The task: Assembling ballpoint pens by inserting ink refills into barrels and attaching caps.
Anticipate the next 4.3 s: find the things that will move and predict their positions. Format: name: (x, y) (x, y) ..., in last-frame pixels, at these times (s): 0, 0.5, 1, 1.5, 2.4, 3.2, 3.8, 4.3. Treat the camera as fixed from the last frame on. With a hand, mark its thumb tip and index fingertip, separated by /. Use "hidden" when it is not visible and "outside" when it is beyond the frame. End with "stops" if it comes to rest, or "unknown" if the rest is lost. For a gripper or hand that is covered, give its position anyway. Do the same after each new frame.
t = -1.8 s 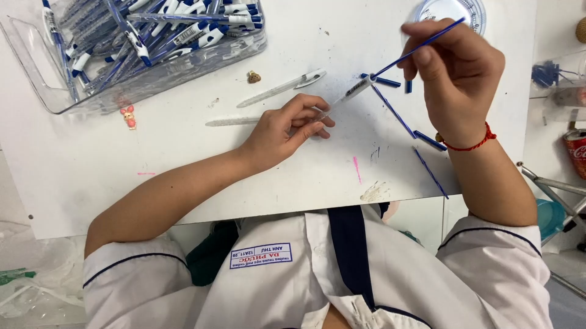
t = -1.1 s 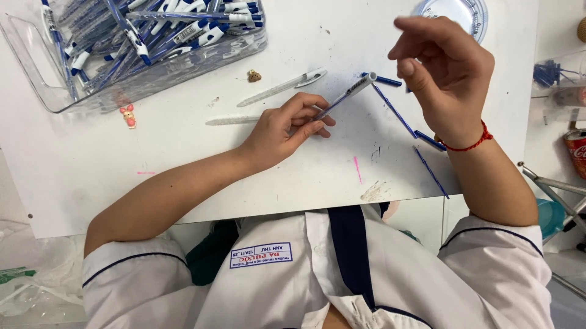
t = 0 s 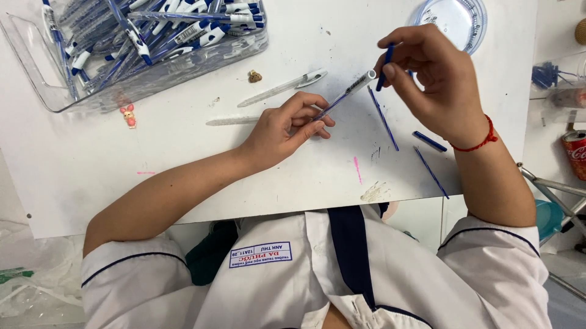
clear pen barrel with white clip: (342, 97) (343, 100) (343, 108) (340, 107) (342, 106) (338, 105) (164, 15) (194, 10)
short blue pen cap: (385, 67) (395, 66) (419, 68) (408, 74) (399, 73) (377, 78) hidden hidden
left hand: (320, 125)/(325, 110) (321, 126)/(326, 112) (322, 130)/(325, 115) (321, 130)/(322, 115) (322, 131)/(324, 112) (320, 132)/(320, 113) (168, 8)/outside (201, 17)/(202, 13)
right hand: (386, 66)/(386, 47) (401, 67)/(401, 34) (415, 51)/(421, 64) (404, 66)/(411, 72) (403, 57)/(407, 66) (375, 70)/(382, 78) (409, 48)/(382, 41) (409, 38)/(394, 32)

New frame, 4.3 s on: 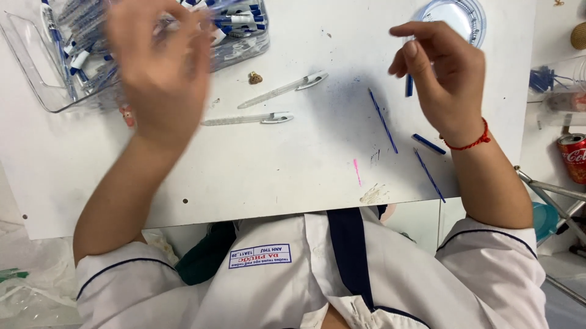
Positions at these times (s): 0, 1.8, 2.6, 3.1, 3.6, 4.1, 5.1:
clear pen barrel with white clip: (283, 90) (294, 89) (298, 88) (302, 90) (284, 71) (288, 72) (311, 98)
short blue pen cap: (409, 79) (409, 79) (409, 79) (409, 79) (409, 79) (396, 79) (380, 93)
left hand: (203, 18)/(204, 14) (284, 90)/(288, 87) (286, 88)/(291, 87) (292, 92)/(294, 87) (282, 87)/(280, 70) (285, 83)/(283, 66) (302, 99)/(307, 92)
right hand: (409, 41)/(394, 35) (408, 6)/outside (442, 52)/(439, 45) (357, 85)/(355, 86) (393, 60)/(391, 58) (402, 90)/(411, 89) (385, 98)/(389, 93)

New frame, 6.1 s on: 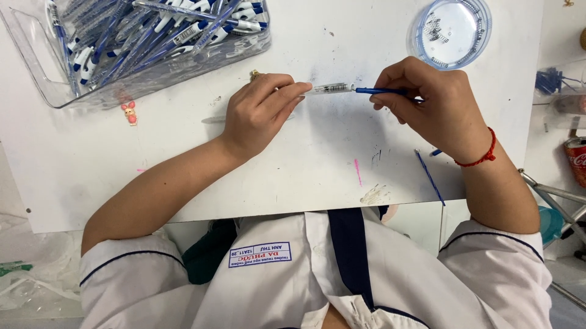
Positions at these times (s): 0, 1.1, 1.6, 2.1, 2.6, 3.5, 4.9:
clear pen barrel with white clip: (311, 90) (300, 87) (310, 93) (310, 94) (313, 95) (313, 95) (197, 18)
thin blue ink refill: (377, 91) (297, 88) (310, 92) (306, 88) (300, 88) (293, 88) hidden
short blue pen cap: (394, 91) (392, 78) (382, 87) (372, 82) (362, 86) (340, 83) hidden
left hand: (300, 89)/(305, 85) (296, 96)/(299, 80) (303, 95)/(305, 89) (304, 96)/(305, 92) (304, 98)/(304, 89) (304, 98)/(304, 91) (185, 14)/(192, 12)
right hand: (376, 95)/(383, 92) (397, 78)/(402, 70) (382, 89)/(393, 86) (372, 91)/(377, 87) (367, 93)/(366, 86) (364, 92)/(361, 89) (367, 90)/(364, 84)

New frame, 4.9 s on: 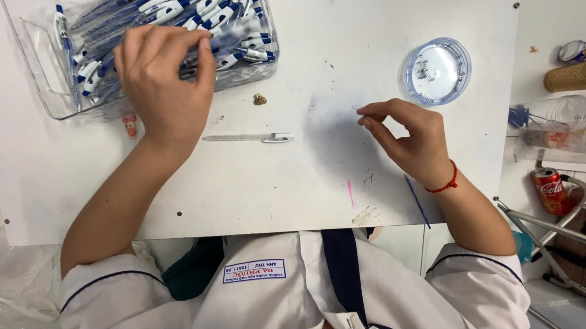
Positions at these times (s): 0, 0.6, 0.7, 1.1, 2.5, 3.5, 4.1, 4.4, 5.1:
clear pen barrel with white clip: (249, 138) (264, 136) (265, 138) (298, 108) (322, 143) (308, 128) (309, 137) (308, 134) (319, 155)
thin blue ink refill: (418, 201) (420, 201) (418, 201) (392, 163) (392, 163) (374, 151) (328, 178) (342, 152) (408, 112)
left hand: (201, 39)/(208, 38) (268, 149)/(271, 132) (264, 145)/(269, 132) (291, 115)/(288, 106) (316, 147)/(326, 134) (301, 127)/(308, 115) (311, 133)/(315, 121) (309, 130)/(313, 119) (321, 155)/(329, 144)
right hand: (365, 120)/(363, 114) (406, 188)/(419, 185) (411, 183)/(423, 192) (408, 115)/(400, 113) (367, 134)/(362, 132) (383, 158)/(387, 159) (341, 190)/(318, 194) (336, 164)/(333, 162) (434, 102)/(433, 99)

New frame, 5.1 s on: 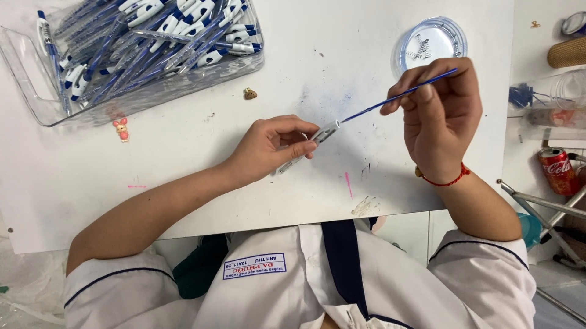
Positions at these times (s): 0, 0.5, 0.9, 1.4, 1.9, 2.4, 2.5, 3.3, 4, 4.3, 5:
clear pen barrel with white clip: (307, 147) (309, 138) (302, 129) (299, 133) (291, 110) (288, 112) (289, 112) (295, 114) (298, 123) (289, 113) (292, 116)
thin blue ink refill: (398, 97) (339, 125) (298, 145) (289, 148) hidden hidden hidden hidden (293, 127) (279, 118) (280, 120)
short blue pen cap: hidden hidden (434, 162) (388, 117) (337, 81) (344, 85) (351, 77) (344, 95) (338, 108) (339, 94) (337, 102)
left hand: (314, 147)/(321, 135) (308, 146)/(316, 136) (300, 131)/(308, 118) (304, 133)/(309, 122) (292, 111)/(301, 103) (290, 114)/(297, 104) (290, 114)/(298, 104) (296, 119)/(304, 105) (304, 131)/(310, 116) (296, 123)/(293, 103) (296, 127)/(297, 107)
right hand: (425, 84)/(425, 81) (381, 138)/(378, 112) (438, 168)/(426, 164) (379, 115)/(373, 111) (341, 78)/(347, 78) (355, 78)/(344, 79) (357, 71)/(346, 77) (351, 86)/(342, 91) (340, 99)/(343, 79) (349, 92)/(362, 85) (349, 103)/(361, 104)

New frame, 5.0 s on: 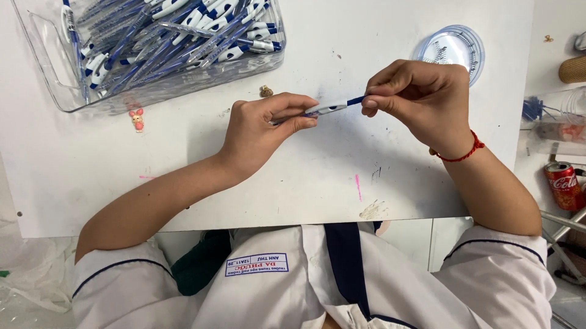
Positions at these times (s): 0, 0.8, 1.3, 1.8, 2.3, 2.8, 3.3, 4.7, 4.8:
clear pen barrel with white clip: (309, 112) (312, 115) (311, 113) (311, 116) (315, 117) (315, 117) (315, 117) (309, 107) (289, 63)
short blue pen cap: (359, 100) (356, 102) (352, 97) (350, 95) (359, 97) (358, 96) (356, 99) (354, 92) (325, 50)
left hand: (313, 123)/(315, 104) (318, 127)/(316, 110) (314, 122)/(314, 107) (316, 126)/(317, 111) (317, 130)/(318, 111) (316, 129)/(317, 112) (317, 130)/(317, 113) (313, 120)/(312, 100) (272, 74)/(274, 60)
right hand: (368, 103)/(380, 104) (356, 107)/(361, 100) (351, 100)/(350, 90) (349, 103)/(347, 90) (359, 99)/(358, 91) (359, 98)/(364, 90) (354, 101)/(358, 94) (346, 112)/(348, 75) (356, 100)/(355, 68)

